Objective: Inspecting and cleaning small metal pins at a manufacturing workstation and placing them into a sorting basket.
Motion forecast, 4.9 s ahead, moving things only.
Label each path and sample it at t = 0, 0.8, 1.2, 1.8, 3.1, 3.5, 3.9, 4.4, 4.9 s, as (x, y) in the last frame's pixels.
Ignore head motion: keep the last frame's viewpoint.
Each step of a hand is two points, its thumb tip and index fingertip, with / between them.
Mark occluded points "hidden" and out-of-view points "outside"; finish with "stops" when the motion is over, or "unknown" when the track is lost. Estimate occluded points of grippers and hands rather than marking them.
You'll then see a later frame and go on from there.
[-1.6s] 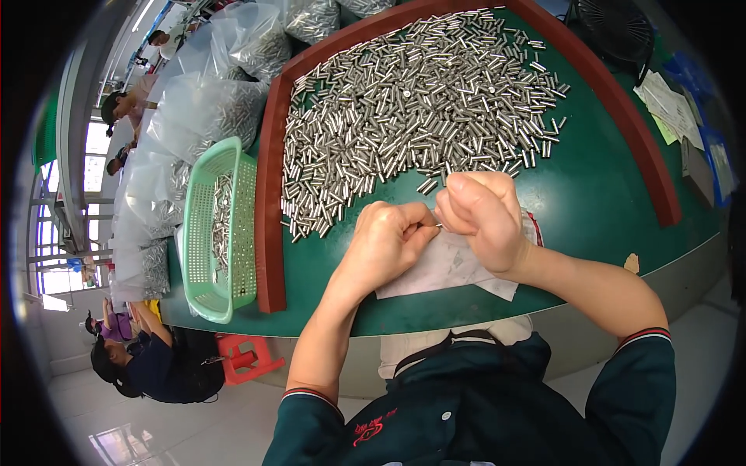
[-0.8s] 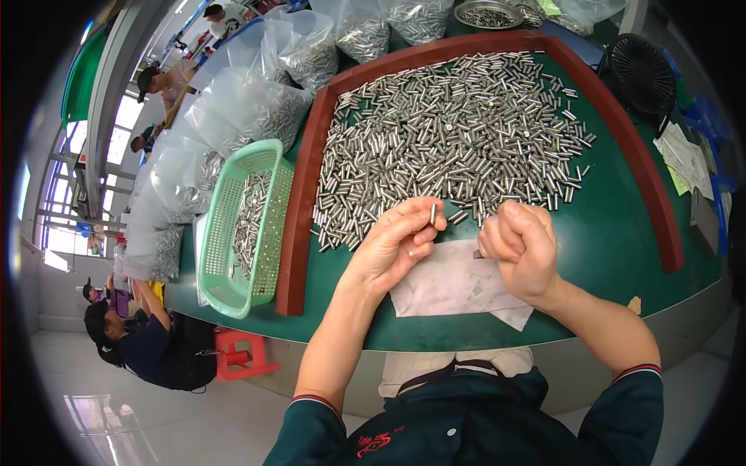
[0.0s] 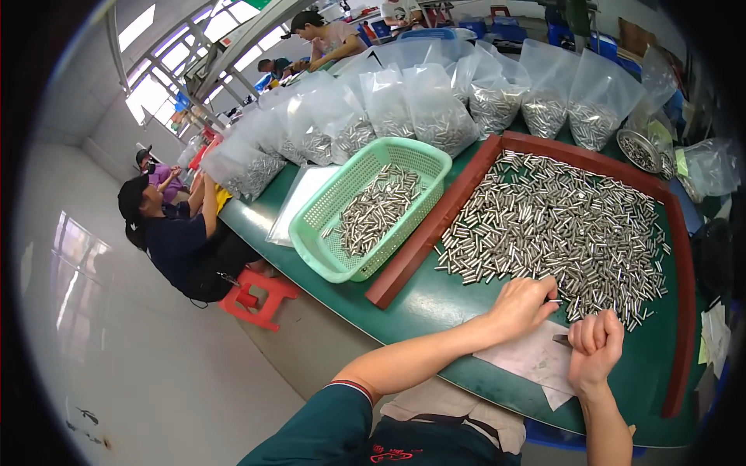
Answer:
small metal pin: (556, 301) (549, 327) (547, 327) (549, 327) hidden hidden hidden hidden hidden
left hand: (553, 306)/(548, 297) (541, 329)/(540, 323) (541, 328)/(539, 321) (541, 328)/(539, 323) (554, 307)/(550, 301) (526, 329)/(536, 322) (533, 334)/(532, 328) stops

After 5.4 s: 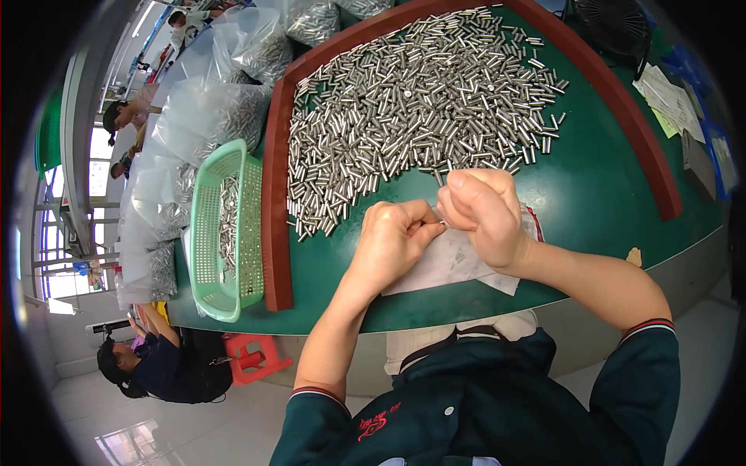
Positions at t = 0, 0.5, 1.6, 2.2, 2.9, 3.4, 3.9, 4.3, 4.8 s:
small metal pin: (442, 223) (417, 195) hidden hidden hidden hidden hidden hidden hidden
small metal pin: hidden hidden (438, 197) (447, 222) (449, 221) (400, 191) hidden hidden hidden
small metal pin: hidden hidden hidden hidden hidden hidden (409, 191) (423, 199) (441, 214)
left hand: (435, 228)/(425, 229) (409, 199)/(411, 205) (426, 204)/(418, 200) (437, 227)/(425, 227) (438, 229)/(430, 228) (390, 190)/(392, 197) (377, 177)/(385, 182) (414, 206)/(409, 202) (429, 220)/(422, 217)
right hand: (453, 184)/(475, 219) (470, 167)/(494, 211) (484, 150)/(505, 200) (487, 151)/(508, 203) (468, 165)/(492, 210) (480, 160)/(504, 207) (480, 156)/(504, 203) (479, 156)/(503, 202) (485, 147)/(504, 201)

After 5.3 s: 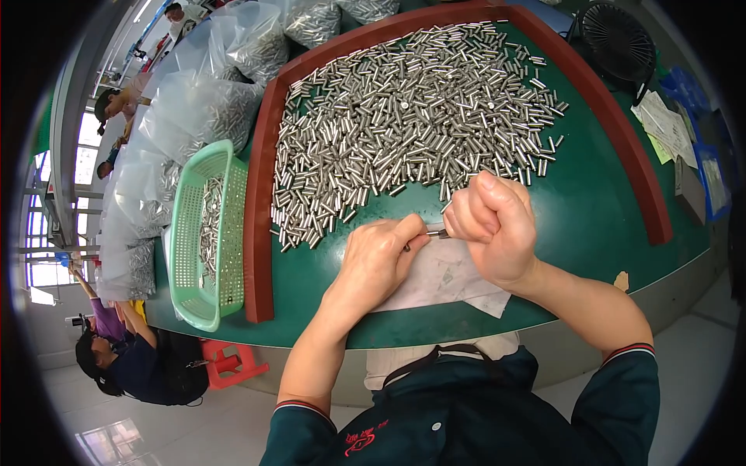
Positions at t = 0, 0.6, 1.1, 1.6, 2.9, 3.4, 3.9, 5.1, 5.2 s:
small metal pin: hidden hidden hidden (353, 217) (433, 239) (433, 240) (435, 240) (384, 202) hidden
left hand: (421, 240)/(412, 237) (413, 233)/(405, 235) (292, 179)/(325, 197) (347, 221)/(339, 220) (420, 246)/(414, 241) (422, 245)/(413, 242) (419, 246)/(414, 243) (370, 203)/(385, 196) (355, 194)/(369, 202)
right hand: (482, 173)/(496, 225) (466, 180)/(484, 227) (475, 165)/(494, 217) (478, 165)/(495, 217) (482, 170)/(500, 226) (481, 174)/(499, 228) (483, 172)/(500, 227) (475, 181)/(494, 231) (475, 180)/(495, 230)

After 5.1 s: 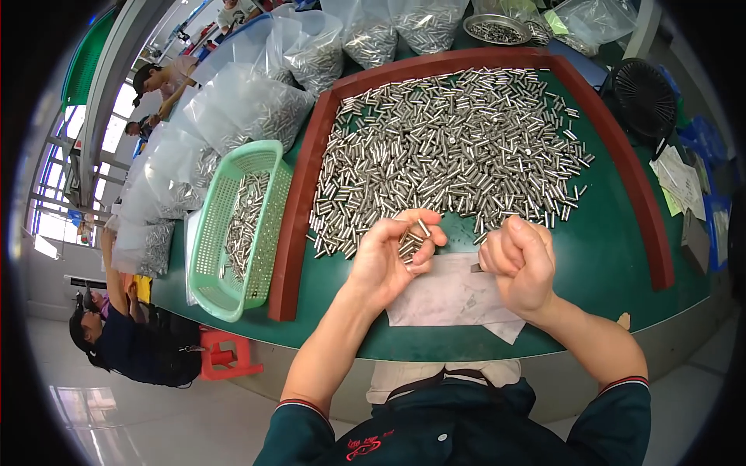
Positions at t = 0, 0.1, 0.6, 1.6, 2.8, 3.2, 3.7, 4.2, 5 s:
small metal blade tool: (476, 268) (475, 267) (474, 268) (476, 261) (471, 265) (465, 265) (472, 270) (512, 230) (501, 247)
small metal pin: hidden hidden (436, 220) (460, 265) (417, 218) hidden hidden hidden hidden
left hand: (412, 227)/(426, 222) (398, 216)/(410, 225) (433, 227)/(426, 222) (451, 269)/(443, 269) (408, 221)/(421, 210) (401, 212)/(419, 212) (225, 223)/(215, 215) (437, 240)/(436, 237) (457, 250)/(455, 242)
right hand: (510, 220)/(520, 265) (510, 219)/(520, 264) (509, 219)/(518, 264) (516, 209)/(525, 256) (507, 219)/(518, 262) (507, 211)/(517, 256) (513, 216)/(523, 257) (568, 191)/(564, 238) (547, 203)/(552, 254)

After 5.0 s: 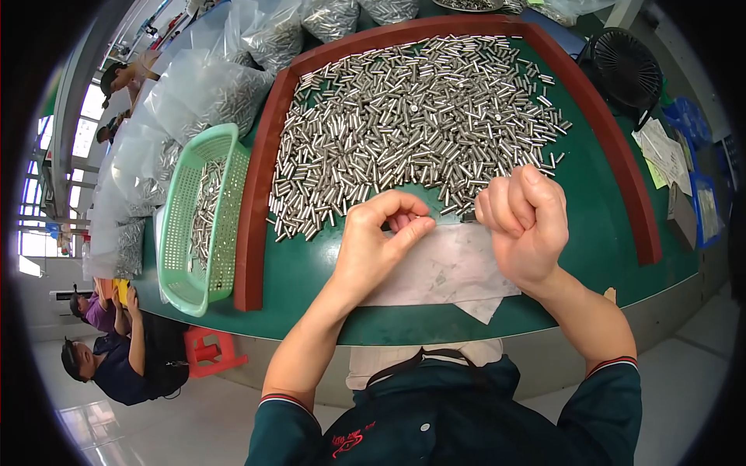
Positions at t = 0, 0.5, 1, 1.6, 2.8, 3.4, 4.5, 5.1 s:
small metal blade tool: (470, 218) (444, 239) (439, 242) (435, 243) hidden hidden (474, 200) (482, 194)
small metal pin: (434, 223) (425, 244) (427, 244) (429, 244) hidden hidden hidden hidden
left hand: (424, 223)/(422, 215) (420, 250)/(419, 242) unknown
right hand: (521, 167)/(529, 224) (484, 186)/(500, 237) (476, 185)/(494, 235) (462, 194)/(479, 243) (519, 173)/(528, 227) (504, 187)/(515, 239) (442, 294)/(491, 281) (454, 283)/(502, 274)

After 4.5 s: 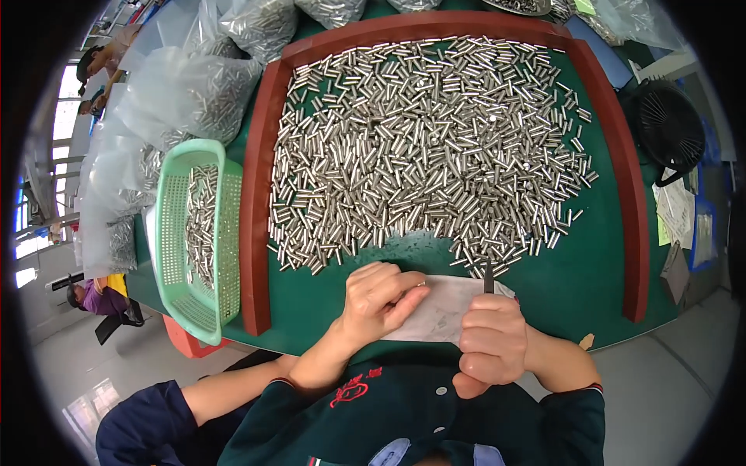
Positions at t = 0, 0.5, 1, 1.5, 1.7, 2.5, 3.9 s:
small metal blade tool: (488, 280) (497, 273) (499, 282) (469, 308) (450, 314) (439, 310) (453, 299)
left hand: (423, 286)/(417, 281) (426, 295)/(419, 287) (421, 282)/(419, 279) (410, 294)/(410, 289) (404, 289)/(403, 291) (415, 292)/(415, 290) (350, 246)/(354, 259)
right hand: (447, 373)/(487, 358) (458, 365)/(498, 350) (455, 361)/(490, 352) (526, 338)/(524, 343) (506, 309)/(507, 330) (484, 277)/(490, 309) (516, 262)/(511, 299)

